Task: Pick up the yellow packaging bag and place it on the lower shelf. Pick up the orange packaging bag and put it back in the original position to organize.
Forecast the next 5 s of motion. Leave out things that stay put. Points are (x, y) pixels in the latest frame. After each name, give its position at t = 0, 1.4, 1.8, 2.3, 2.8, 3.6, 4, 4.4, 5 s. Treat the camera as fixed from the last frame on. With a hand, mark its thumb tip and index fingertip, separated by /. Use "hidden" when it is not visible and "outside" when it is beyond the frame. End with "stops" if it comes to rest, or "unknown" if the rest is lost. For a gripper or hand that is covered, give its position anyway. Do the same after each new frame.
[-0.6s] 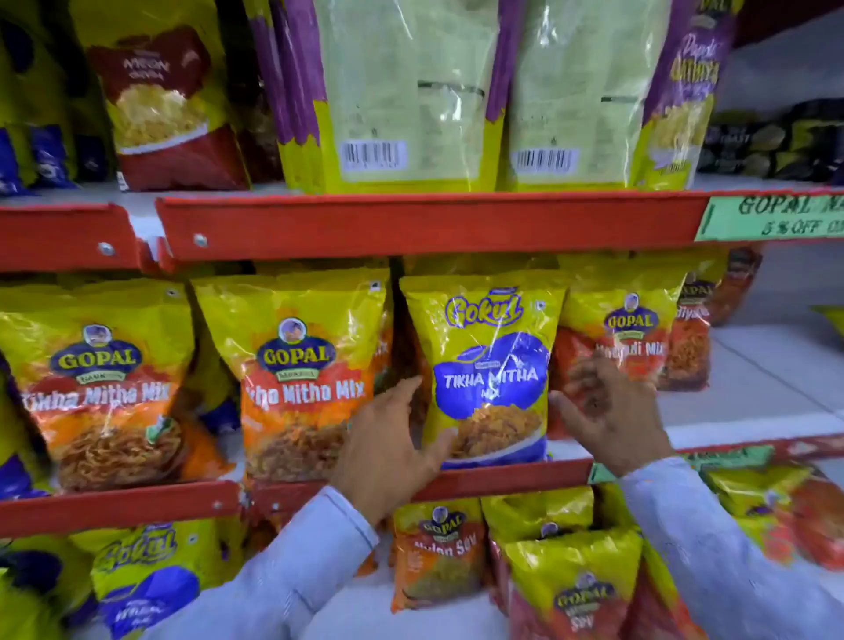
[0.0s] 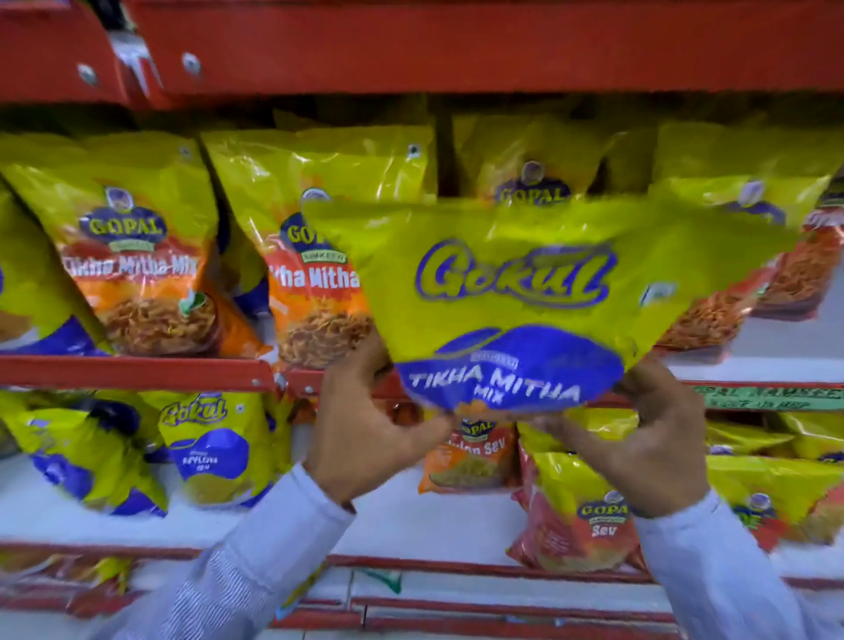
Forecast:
yellow and blue Gokul Tikha Mitha Mix bag: (508, 323) (343, 451) stops
orange and yellow Gopal Tikha Mitha Mix bag: (129, 248) (103, 253) (110, 259) (108, 170) (396, 237) (549, 267) stops
left hand: (444, 409)/(436, 343) (105, 324)/(59, 283) (140, 336)/(105, 298) (136, 341)/(98, 267) (369, 369)/(332, 296) (535, 331)/(482, 290) (485, 271)/(468, 260) (469, 265)/(452, 243) (506, 321)/(493, 271)
right hand: (535, 423)/(571, 363) (155, 342)/(216, 296) (146, 334)/(181, 282) (196, 321)/(237, 259) (438, 354)/(455, 300) (575, 327)/(588, 286) (620, 274)/(620, 256) (616, 269)/(631, 256) (582, 311)/(635, 265)

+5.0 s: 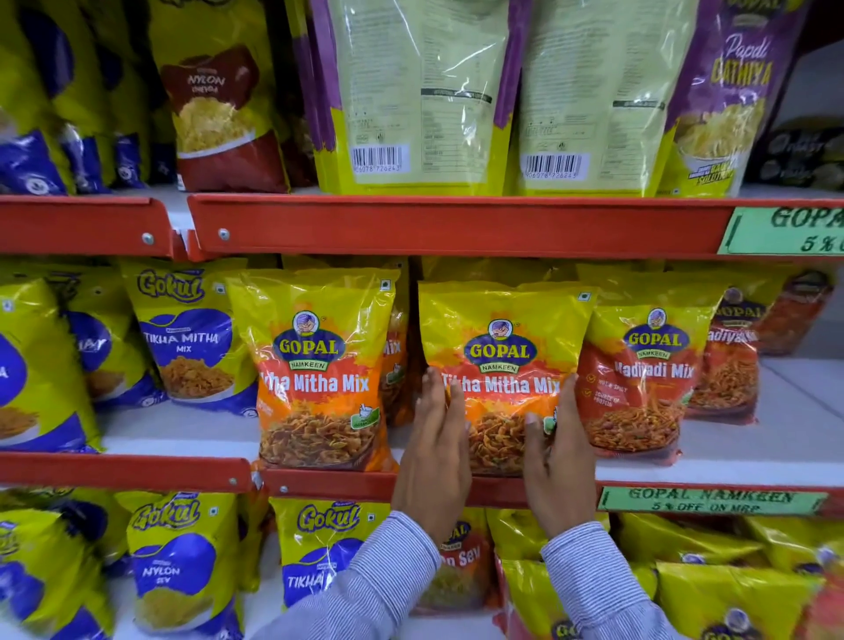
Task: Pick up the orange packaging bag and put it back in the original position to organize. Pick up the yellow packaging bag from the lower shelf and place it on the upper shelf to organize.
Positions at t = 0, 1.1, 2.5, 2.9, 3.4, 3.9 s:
yellow and blue Gokul Tikha Mitha Mix bag: (323, 561) (327, 569) (156, 366) (131, 370) (139, 368) (133, 362)
orange and yellow Gopal Tikha Mitha Mix bag: (501, 376) (464, 377) stops
left hand: (466, 423)/(455, 377) outside/(305, 586) (129, 416)/(141, 394) (98, 315)/(121, 281) (99, 305)/(121, 277) (149, 382)/(152, 333)
right hand: (532, 414)/(574, 374) outside/(369, 578) (180, 415)/(205, 392) (161, 312)/(169, 282) (182, 310)/(181, 271) (210, 369)/(218, 313)

